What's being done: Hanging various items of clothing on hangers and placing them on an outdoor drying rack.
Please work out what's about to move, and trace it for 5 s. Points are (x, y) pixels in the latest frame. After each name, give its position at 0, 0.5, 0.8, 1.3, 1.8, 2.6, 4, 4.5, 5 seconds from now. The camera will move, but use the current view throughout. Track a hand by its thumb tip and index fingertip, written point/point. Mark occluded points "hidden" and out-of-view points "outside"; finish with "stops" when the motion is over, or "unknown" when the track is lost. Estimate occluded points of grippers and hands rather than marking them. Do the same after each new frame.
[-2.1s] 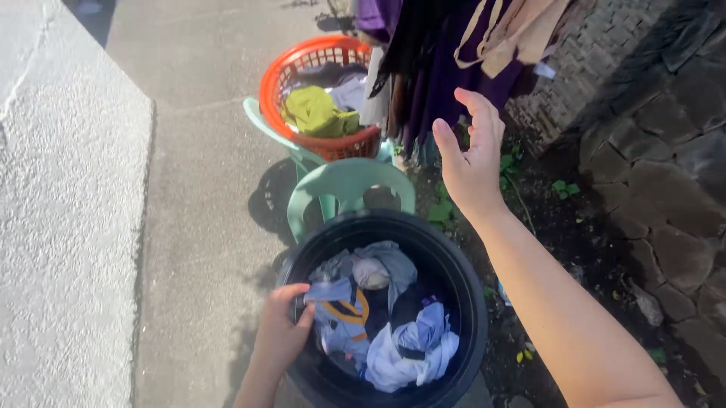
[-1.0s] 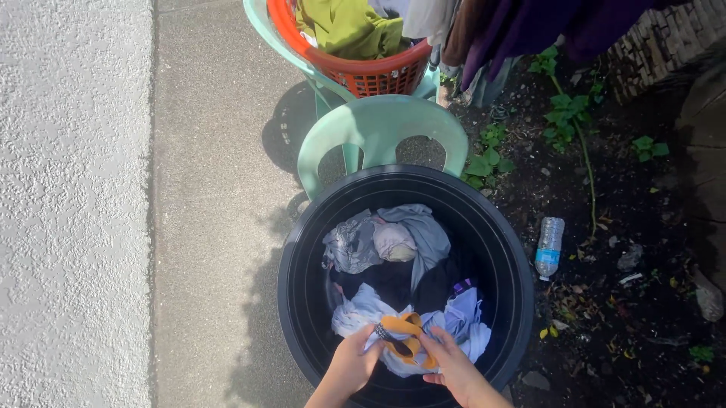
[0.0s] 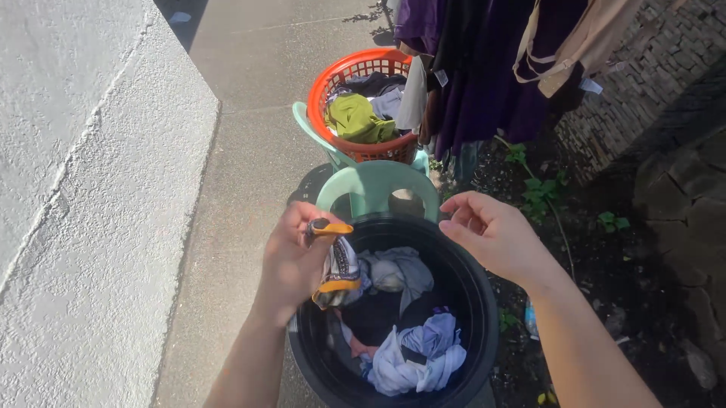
grey jersey with orange trim: (337, 266) (361, 294) (325, 297) (318, 274) (296, 186) (364, 164) outside outside outside
left hand: (332, 235)/(327, 222) (328, 261)/(325, 255) (316, 294)/(333, 285) (283, 187)/(304, 192) (294, 185)/(309, 145) (362, 131)/(373, 131) outside outside outside
right hand: (444, 227)/(443, 212) (444, 234)/(437, 228) (353, 236)/(360, 212) (388, 281)/(397, 274) (356, 107)/(344, 106) (361, 131)/(371, 113) outside outside outside

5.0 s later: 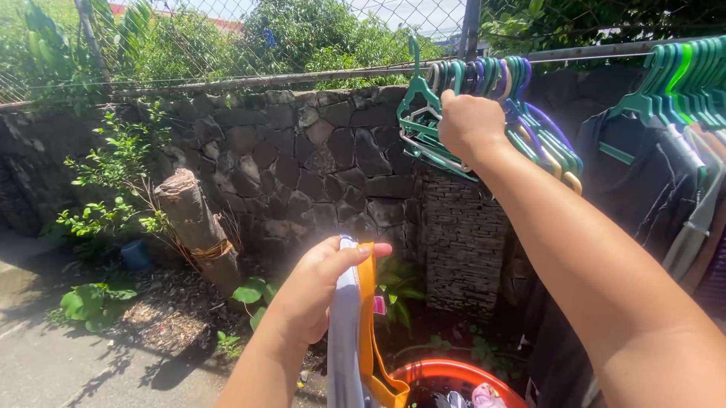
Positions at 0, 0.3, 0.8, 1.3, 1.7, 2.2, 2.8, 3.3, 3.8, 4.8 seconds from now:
grey jersey with orange trim: (357, 334) (359, 338) (431, 399) outside outside outside outside outside outside outside
green plastic hanger: (431, 125) (460, 160) (530, 305) (693, 328) outside outside outside outside hidden outside
left hand: (366, 248)/(383, 249) (350, 217)/(364, 226) (478, 294)/(459, 273) (601, 325)/(571, 284) outside/(476, 382) outside outside outside outside (664, 325)/(628, 253)
right hand: (453, 122)/(455, 117) (525, 207)/(529, 192) (630, 394)/(612, 369) outside (611, 387)/(578, 383) (555, 326)/(530, 318) outside outside unknown

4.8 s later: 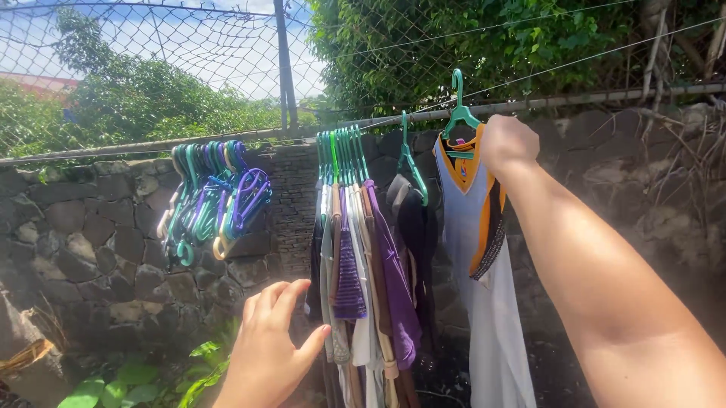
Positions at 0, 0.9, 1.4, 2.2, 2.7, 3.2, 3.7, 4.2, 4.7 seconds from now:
grey jersey with orange trim: (482, 249) (562, 406) stops
green plastic hanger: (461, 122) (420, 138) (420, 138) (420, 138) hidden hidden hidden hidden hidden
bunch of plastic hangers: (179, 210) (235, 185) (266, 182) (233, 174) outside outside outside outside outside
green plastic hanger: hidden hidden hidden hidden (356, 400) outside outside outside outside
left hand: (325, 330)/(306, 277) (252, 175)/(235, 182) (285, 182)/(288, 186) (246, 169)/(254, 177) outside outside outside outside outside
right hand: (493, 142)/(497, 142) (246, 190)/(265, 179) (252, 206)/(270, 195) (273, 364)/(292, 313) outside outside outside outside outside

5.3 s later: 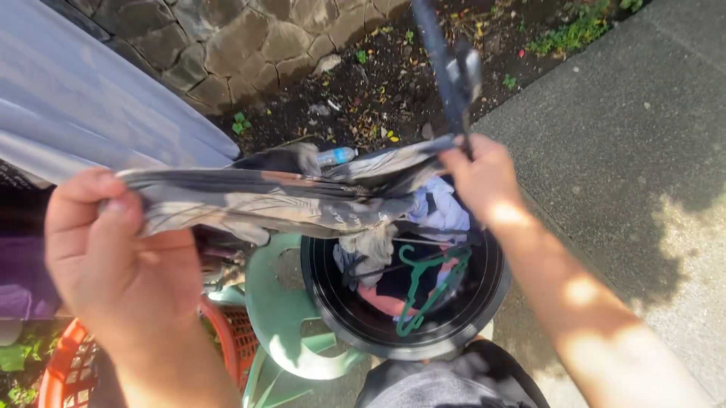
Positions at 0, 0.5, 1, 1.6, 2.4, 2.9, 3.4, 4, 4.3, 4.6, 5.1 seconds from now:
black plastic hanger: (451, 79) (617, 16) outside outside outside outside outside outside outside outside outside
grey patterned shirt: (295, 204) (346, 152) (518, 150) (621, 114) (517, 59) (552, 26) (501, 9) (460, 58) (440, 63) (451, 46) (468, 68)
left hand: (125, 202)/(116, 197) outside/(7, 214) unknown
right hand: (443, 154)/(441, 157) outside outside outside outside outside outside outside outside outside (462, 72)/(459, 77)

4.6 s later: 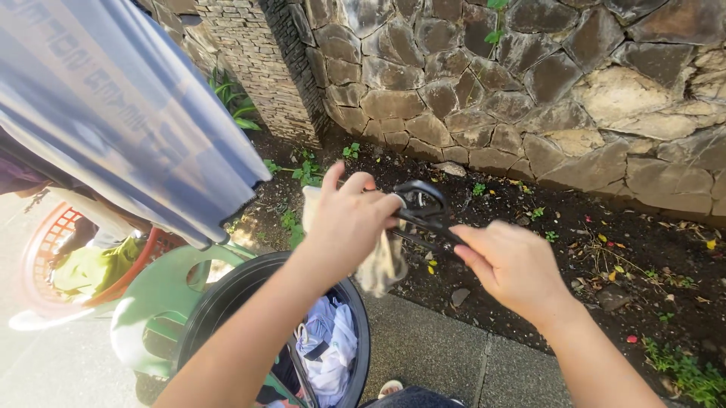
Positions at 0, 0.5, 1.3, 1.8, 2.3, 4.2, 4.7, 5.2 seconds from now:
black plastic hanger: (425, 224) (452, 228) (384, 240) (389, 238) (369, 250) outside outside hidden
grey patterned shirt: (374, 258) (389, 287) (394, 271) (402, 305) (411, 312) (168, 25) (147, 34) (153, 189)
left hand: (390, 222)/(391, 202) (408, 233)/(408, 210) (341, 246)/(339, 233) (339, 257)/(334, 221) (351, 254)/(351, 224) unknown
right hand: (456, 253)/(449, 230) (423, 281)/(426, 282) (506, 248)/(498, 241) (493, 252)/(498, 242) (503, 232)/(503, 233) outside outside (151, 131)/(128, 95)

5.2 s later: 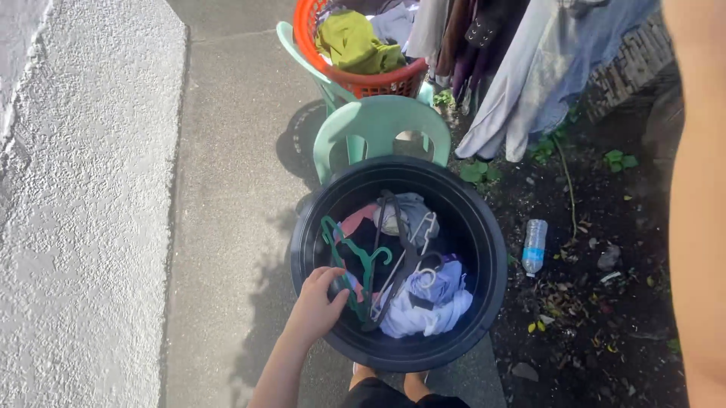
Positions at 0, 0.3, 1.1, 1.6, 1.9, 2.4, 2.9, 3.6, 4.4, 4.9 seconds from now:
bunch of plastic hangers: (403, 261) (403, 261) (397, 229) (424, 254) stops
green plastic hanger: (355, 266) (345, 266) (382, 252) (374, 262) (417, 283) (481, 304) (456, 294) (502, 142) (515, 244) (495, 250)
black garment: (372, 244) (372, 244) (372, 244) (372, 244) (372, 244) (369, 245) (374, 262) (412, 275) stops
left hand: (345, 293)/(340, 271) (344, 301)/(337, 293) (377, 275)/(374, 279) (393, 287)/(383, 276) (405, 314)/(410, 305) (369, 264)/(368, 262) (362, 264)/(361, 266) (349, 258)/(346, 237) (403, 250)/(403, 233) (396, 252)/(400, 224)
right hand: (559, 53)/outside (437, 306)/(438, 282) (450, 371)/(446, 362) (434, 324)/(441, 306) (404, 344)/(408, 316) (434, 333)/(434, 327) (446, 327)/(440, 323) (462, 225)/(469, 220) (507, 224)/(502, 219) (459, 223)/(456, 221)

